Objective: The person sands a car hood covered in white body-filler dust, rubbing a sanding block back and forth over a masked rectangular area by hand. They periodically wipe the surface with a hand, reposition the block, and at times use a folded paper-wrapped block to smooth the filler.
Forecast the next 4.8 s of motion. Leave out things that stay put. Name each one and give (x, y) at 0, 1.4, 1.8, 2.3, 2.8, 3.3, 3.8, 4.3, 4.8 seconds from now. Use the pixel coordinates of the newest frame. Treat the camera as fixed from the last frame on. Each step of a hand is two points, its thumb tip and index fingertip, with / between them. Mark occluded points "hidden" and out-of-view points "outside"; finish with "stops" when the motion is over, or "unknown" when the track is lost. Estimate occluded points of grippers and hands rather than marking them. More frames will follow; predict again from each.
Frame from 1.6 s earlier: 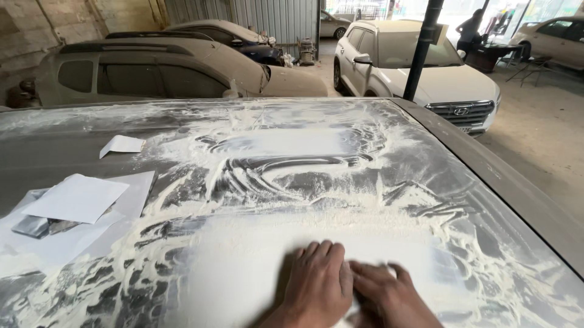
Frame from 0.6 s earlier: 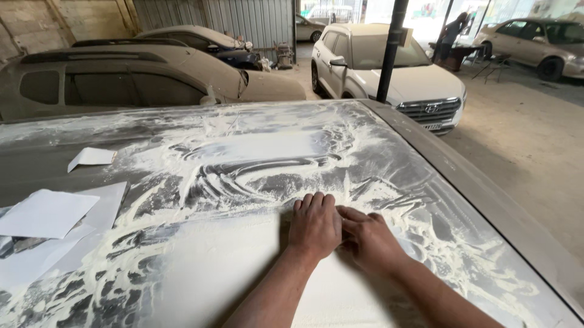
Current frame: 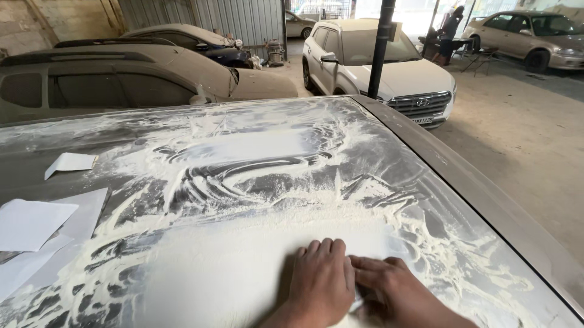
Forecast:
sandpaper-wrapped sanding block: (356, 299) (473, 273) (494, 264) (472, 261) (381, 251) (388, 246) (386, 236) (333, 265) (318, 259)
left hand: (343, 249)/(337, 251) (234, 268)/(196, 243) (407, 272)/(367, 227) (300, 258)/(273, 226) (227, 274)/(196, 243) (379, 275)/(356, 227) (326, 263)/(313, 222) (245, 255)/(227, 222) (317, 206)/(299, 184)
right hand: (354, 294)/(337, 265) (495, 291)/(485, 263) (525, 278)/(511, 260) (504, 273)/(497, 255) (390, 270)/(399, 251) (396, 271)/(397, 234) (385, 246)/(395, 221) (326, 291)/(332, 234) (312, 266)/(315, 242)

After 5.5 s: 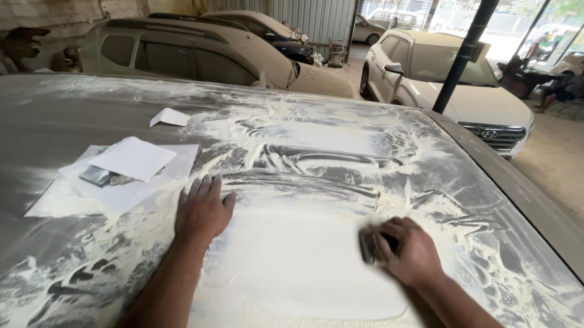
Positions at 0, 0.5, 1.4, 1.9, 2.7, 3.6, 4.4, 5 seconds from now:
sandpaper-wrapped sanding block: (374, 244) (360, 230) (342, 230) (332, 264) (297, 260) (260, 250) (275, 208) (282, 212)
left hand: (233, 195)/(215, 174) (237, 192)/(221, 175) (238, 191)/(224, 169) (240, 193)/(227, 173) (240, 187)/(230, 173) (245, 186)/(237, 177) (269, 190)/(272, 188) (280, 205)/(277, 208)
right hand: (376, 235)/(374, 228) (367, 235)/(364, 223) (346, 233)/(349, 218) (335, 252)/(332, 234) (301, 249)/(302, 234) (258, 240)/(260, 229) (270, 195)/(272, 192) (283, 217)/(285, 209)

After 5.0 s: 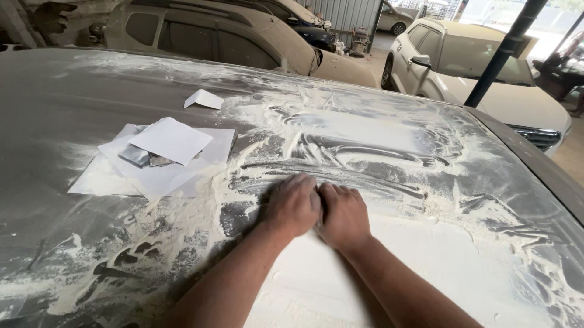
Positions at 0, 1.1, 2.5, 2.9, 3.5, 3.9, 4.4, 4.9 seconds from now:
sandpaper-wrapped sanding block: (319, 206) (352, 268) (368, 233) (368, 237) (371, 243) (374, 233) (384, 283) (389, 272)
left hand: (317, 198)/(312, 201) (344, 244)/(341, 236) (362, 223)/(360, 221) (358, 226)/(356, 224) (365, 231)/(362, 226) (367, 223)/(365, 215) (373, 254)/(371, 246) (381, 244)/(379, 235)
right hand: (322, 211)/(323, 203) (347, 252)/(344, 232) (373, 239)/(370, 221) (371, 241)/(368, 226) (376, 241)/(371, 233) (379, 242)/(374, 223) (385, 266)/(378, 252) (388, 259)/(384, 247)

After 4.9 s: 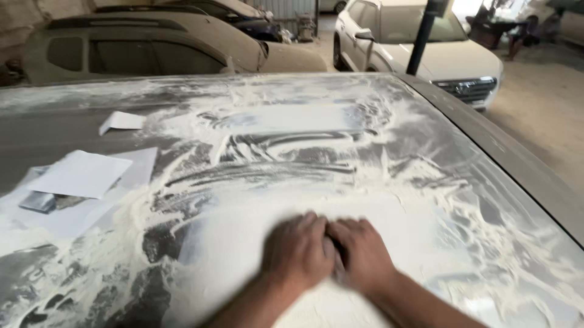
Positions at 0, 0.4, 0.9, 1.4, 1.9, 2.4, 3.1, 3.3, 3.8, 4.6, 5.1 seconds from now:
sandpaper-wrapped sanding block: (334, 251) (339, 244) (341, 227) (332, 218) (323, 216) (332, 253) (332, 212) (345, 259) (343, 235) (349, 241) (341, 214)
left hand: (322, 227)/(321, 218) (327, 226)/(324, 222) (329, 225)/(326, 218) (325, 209)/(323, 201) (313, 211)/(311, 206) (320, 229)/(318, 224) (324, 200)/(321, 198) (329, 233)/(329, 226) (332, 222)/(330, 216) (336, 225)/(333, 221) (332, 205)/(330, 201)
right hand: (331, 239)/(325, 229) (337, 236)/(332, 226) (343, 234)/(341, 228) (332, 225)/(329, 215) (326, 223)/(323, 211) (332, 242)/(328, 232) (332, 224)/(329, 209) (343, 244)/(335, 233) (344, 231)/(338, 223) (346, 228)/(342, 221) (340, 216)/(337, 211)

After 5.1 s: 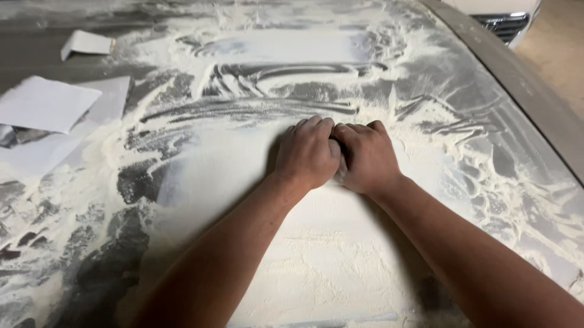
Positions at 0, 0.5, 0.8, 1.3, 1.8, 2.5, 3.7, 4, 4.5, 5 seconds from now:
sandpaper-wrapped sanding block: (340, 157) (332, 149) (325, 161) (312, 152) (312, 185) (305, 149) (353, 154) (389, 154) (418, 157) (461, 159)
left hand: (330, 147)/(329, 143) (322, 141)/(319, 136) (316, 157)/(314, 153) (301, 144)/(301, 143) (299, 165)/(298, 159) (297, 139)/(296, 132) (341, 145)/(336, 139) (252, 168)/(217, 139) (401, 196)/(364, 154) (336, 201)/(307, 161)
right hand: (339, 159)/(336, 154) (336, 162)/(331, 153) (329, 166)/(326, 161) (316, 159)/(309, 150) (313, 172)/(306, 162) (307, 159)/(300, 142) (352, 161)/(351, 152) (412, 147)/(414, 133) (408, 178)/(423, 145) (445, 179)/(461, 144)

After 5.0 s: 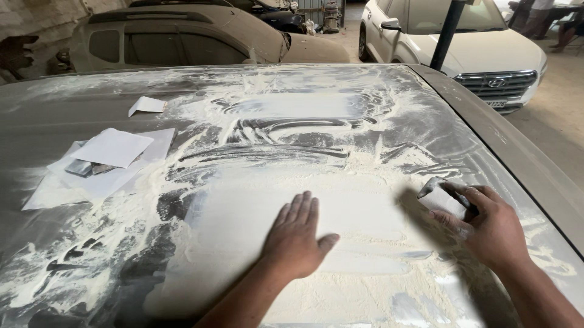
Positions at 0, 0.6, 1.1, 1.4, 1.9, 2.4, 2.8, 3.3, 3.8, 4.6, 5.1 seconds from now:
sandpaper-wrapped sanding block: (444, 200) (418, 206) (458, 203) (398, 214) (342, 216) (313, 213) (298, 211) (291, 235) (249, 222) (208, 227) (203, 231)
left hand: (334, 234)/(311, 199) (369, 225)/(342, 188) (368, 221)/(352, 185) (272, 213)/(255, 181) (268, 275)/(251, 235) (258, 243)/(250, 208) (184, 210)/(164, 191) (193, 200)/(172, 184) (201, 200)/(183, 182) (188, 191)/(181, 180) (190, 193)/(183, 184)
right hand: (431, 217)/(445, 187) (409, 222)/(426, 195) (446, 220)/(463, 188) (392, 232)/(401, 198) (337, 214)/(343, 203) (317, 222)/(318, 210) (305, 222)/(305, 211) (284, 234)/(284, 226) (255, 227)/(256, 217) (209, 230)/(215, 223) (200, 236)/(203, 227)

